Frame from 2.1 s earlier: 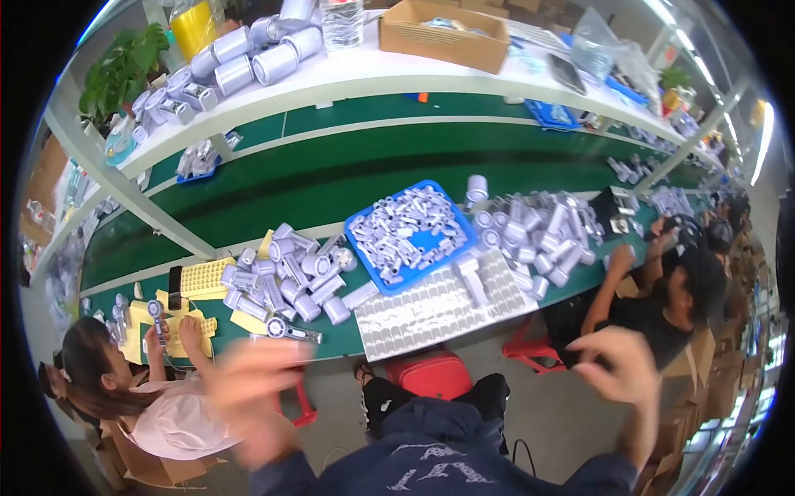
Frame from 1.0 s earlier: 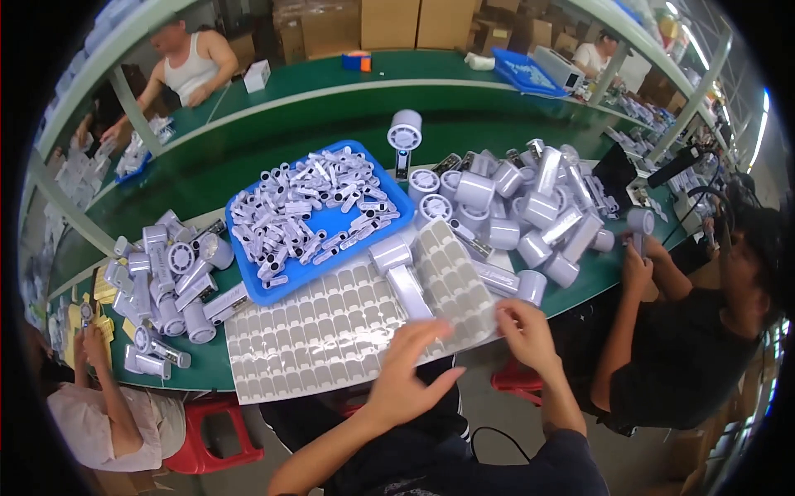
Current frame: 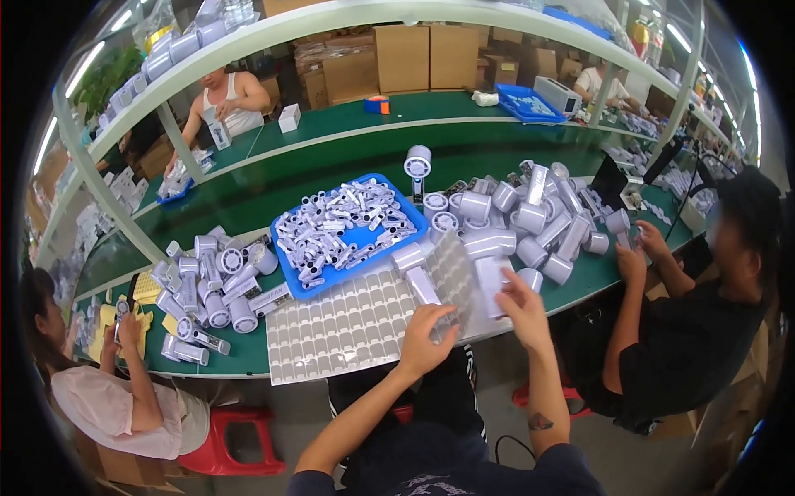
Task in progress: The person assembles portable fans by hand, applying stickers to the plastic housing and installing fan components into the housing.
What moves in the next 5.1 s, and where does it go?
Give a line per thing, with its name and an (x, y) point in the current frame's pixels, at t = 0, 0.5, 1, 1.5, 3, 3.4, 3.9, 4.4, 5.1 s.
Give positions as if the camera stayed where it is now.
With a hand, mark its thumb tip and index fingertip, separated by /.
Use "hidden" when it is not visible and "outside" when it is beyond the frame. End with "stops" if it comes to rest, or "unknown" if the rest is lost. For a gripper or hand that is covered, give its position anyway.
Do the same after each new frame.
lavender handheld fan: (416, 272) (416, 272) (416, 272) (416, 272) (402, 272) (325, 303) (362, 303) (347, 299) (311, 312)
lavender handheld fan: (491, 267) (454, 269) (458, 272) (463, 279) (424, 285) stops
lavender handheld fan: (527, 279) (527, 279) (502, 276) (509, 277) (468, 294) stops
lavender handheld fan: (448, 227) (448, 227) (448, 227) (448, 227) (451, 223) (439, 230) (439, 246) (426, 249) (426, 249)
left hand: (455, 327)/(452, 308) (426, 315)/(444, 301) (461, 295)/(469, 279) (460, 296)/(477, 274) (408, 299)/(419, 280) (346, 325)/(325, 308) (372, 340)/(367, 322) (357, 332)/(354, 308) (343, 314)/(312, 291)
right hand: (495, 299)/(501, 271) (474, 304)/(476, 278) (505, 291)/(502, 264) (510, 294)/(520, 267) (474, 250)/(477, 230) (464, 252)/(466, 233) (470, 255)/(467, 239) (381, 323)/(371, 280) (379, 326)/(375, 316)

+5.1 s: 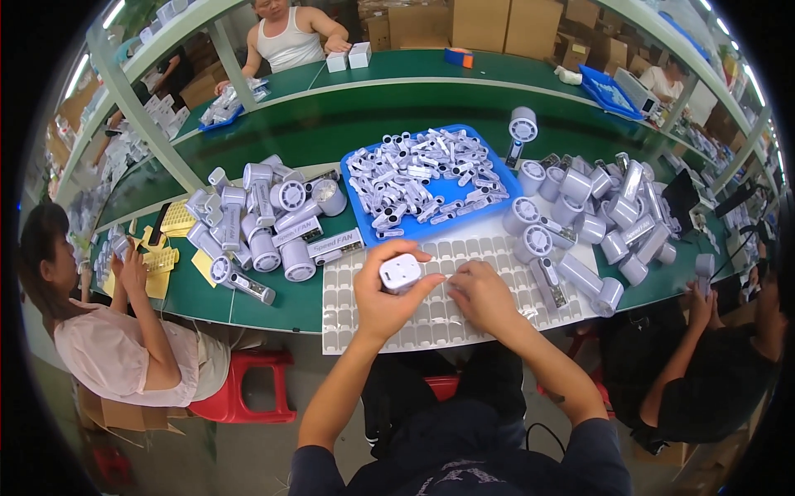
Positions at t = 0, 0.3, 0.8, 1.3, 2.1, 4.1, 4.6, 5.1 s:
lavender handheld fan: (400, 272) (413, 291) (421, 286) (477, 297) stops
small grey sticker: hidden hidden (457, 273) (512, 289) (493, 302) stops
left hand: (437, 278)/(406, 246) (444, 291)/(433, 269) (449, 288)/(439, 269) (497, 300)/(494, 286) (504, 310)/(496, 290) stops
right hand: (455, 294)/(452, 281) (454, 293)/(449, 282) (470, 282)/(474, 276) (519, 289)/(537, 255) (495, 311)/(512, 269) stops

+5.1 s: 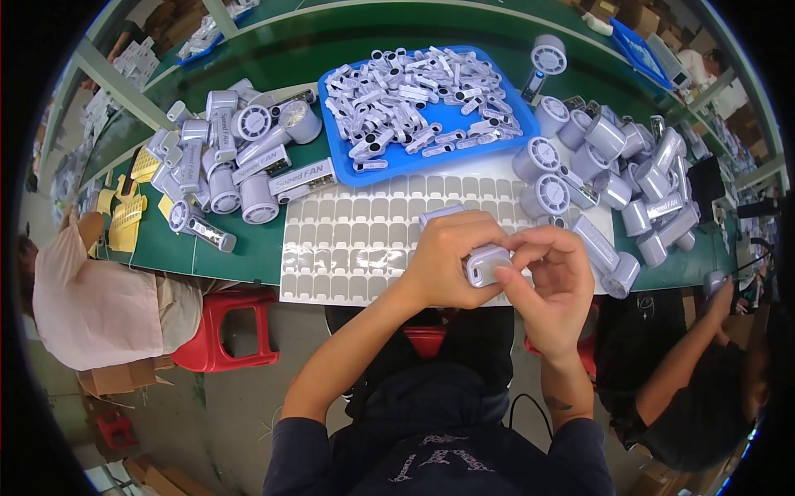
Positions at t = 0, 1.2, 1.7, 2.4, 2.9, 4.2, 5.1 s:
lavender handheld fan: (479, 259) (479, 259) (479, 260) (403, 238) (188, 271) (189, 249) (189, 249)
lavender handheld fan: (548, 201) (548, 201) (548, 201) (548, 201) (548, 201) (383, 223) (412, 227)
small grey sticker: (494, 268) (493, 267) (492, 267) (412, 232) (191, 269) hidden hidden
left hand: (504, 277)/(504, 251) (503, 275)/(503, 249) (502, 276)/(504, 249) (428, 236)/(429, 223) (203, 263)/(191, 256) (416, 244)/(398, 211) (443, 228)/(429, 206)
right hand: (498, 276)/(522, 231) (498, 274)/(522, 231) (496, 273)/(520, 236) (481, 236)/(481, 225) (456, 253)/(458, 233) (467, 222)/(461, 199) (459, 229)/(458, 225)

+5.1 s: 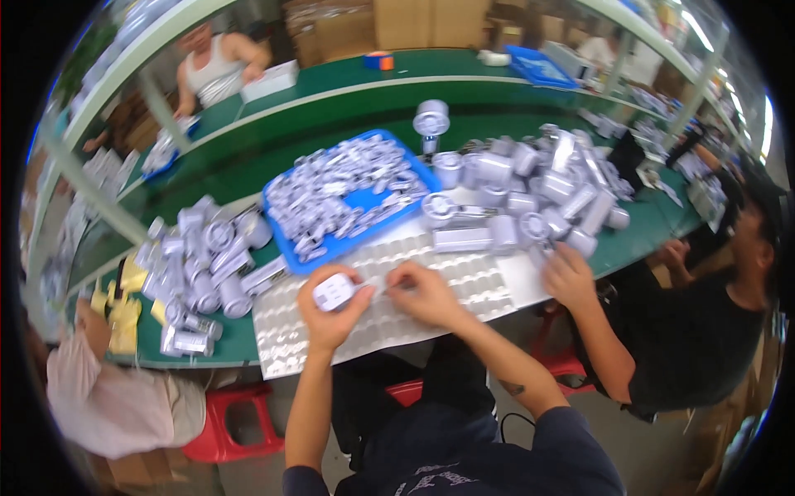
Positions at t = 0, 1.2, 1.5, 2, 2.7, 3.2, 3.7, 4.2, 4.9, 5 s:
lavender handheld fan: (334, 293) (385, 307) (386, 306) (385, 307) (342, 279) (129, 321) hidden hidden hidden hidden
lavender handheld fan: (475, 237) (475, 237) (475, 237) (475, 237) (475, 237) (475, 237) (470, 237) (368, 327) (334, 287) (347, 290)
small grey sticker: hidden (380, 308) (380, 307) (379, 307) (338, 276) (136, 317) hidden hidden hidden hidden
left hand: (370, 290)/(354, 276) (403, 310)/(392, 291) (405, 310)/(393, 291) (405, 311)/(393, 292) (355, 290)/(340, 274) (148, 311)/(133, 301) (162, 314)/(152, 310) (399, 345)/(370, 288) (373, 297)/(341, 267) (380, 300)/(352, 270)
right hand: (394, 288)/(392, 285) (388, 312)/(390, 262) (387, 312)/(388, 265) (386, 313)/(385, 268) (421, 259)/(412, 249) (445, 274)/(440, 262) (478, 250)/(473, 224) (394, 332)/(376, 296) (417, 292)/(411, 278) (420, 290)/(415, 280)

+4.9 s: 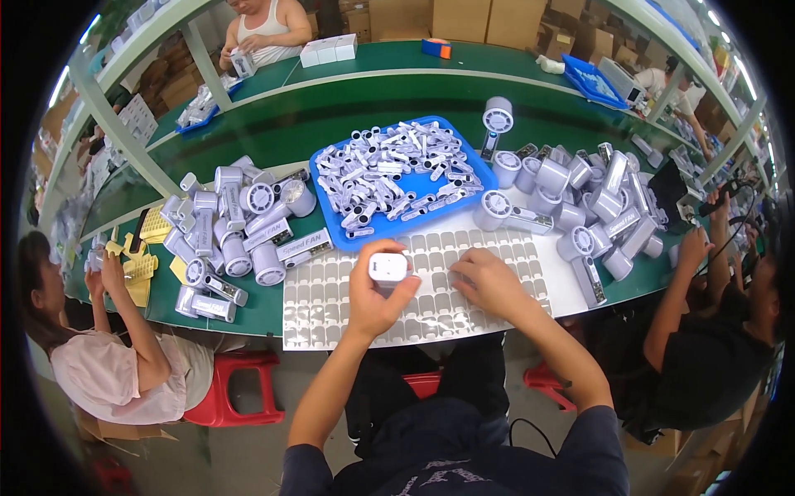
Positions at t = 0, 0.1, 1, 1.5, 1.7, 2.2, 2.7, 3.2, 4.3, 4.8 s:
lavender handheld fan: (389, 269) (403, 274) (427, 298) stops
small grey sticker: hidden hidden (463, 285) (463, 302) (454, 307) stops
left hand: (427, 285)/(397, 249) (433, 289)/(408, 254) (458, 295)/(444, 284) (463, 308)/(450, 290) stops
right hand: (460, 285)/(457, 271) (463, 284)/(460, 273) (464, 285)/(463, 275) (462, 309)/(479, 247) (457, 314)/(466, 257) (456, 316)/(463, 261) unknown

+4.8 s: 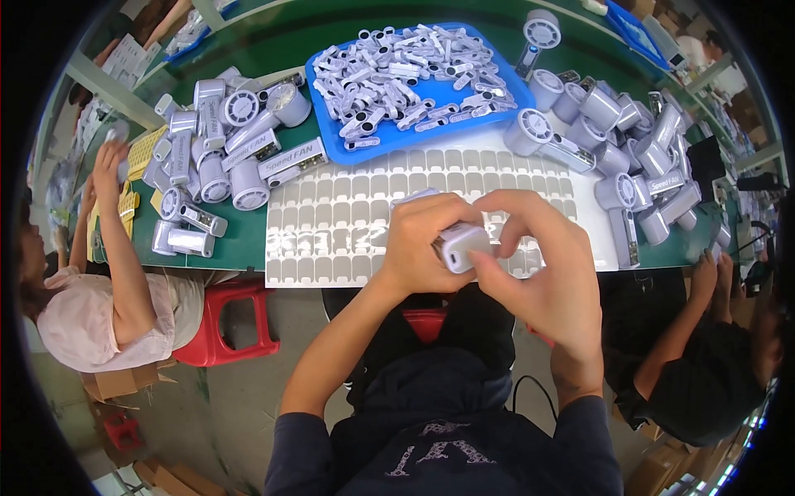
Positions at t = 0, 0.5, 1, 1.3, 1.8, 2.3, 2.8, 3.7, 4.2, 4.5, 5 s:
lavender handheld fan: (458, 246) (455, 230) (450, 230) (429, 225) (457, 209) (443, 224) (447, 214) (456, 218) (466, 230) (460, 214) (457, 206)
small grey sticker: (472, 249) (471, 231) hidden hidden hidden hidden hidden hidden hidden hidden hidden
small lavender button cover piece: hidden hidden hidden (432, 108) (487, 208) (482, 211) (462, 211) (464, 217) (470, 242) (464, 213) (464, 206)
left hand: (483, 254)/(476, 228) (461, 247)/(464, 210) (437, 251)/(436, 211) (422, 247)/(411, 216) (460, 228)/(459, 180) (478, 239)/(466, 201) (446, 231)/(447, 200) (448, 237)/(456, 208) (460, 251)/(452, 213) (451, 228)/(446, 202) (449, 223)/(450, 196)
right hand: (487, 253)/(488, 201) (480, 218)/(464, 209) (432, 117)/(424, 112) (434, 116)/(429, 107) (495, 216)/(484, 174) (490, 224)/(478, 192) (472, 219)/(463, 202) (473, 224)/(469, 204) (478, 252)/(469, 209) (472, 227)/(478, 200) (471, 220)/(478, 201)

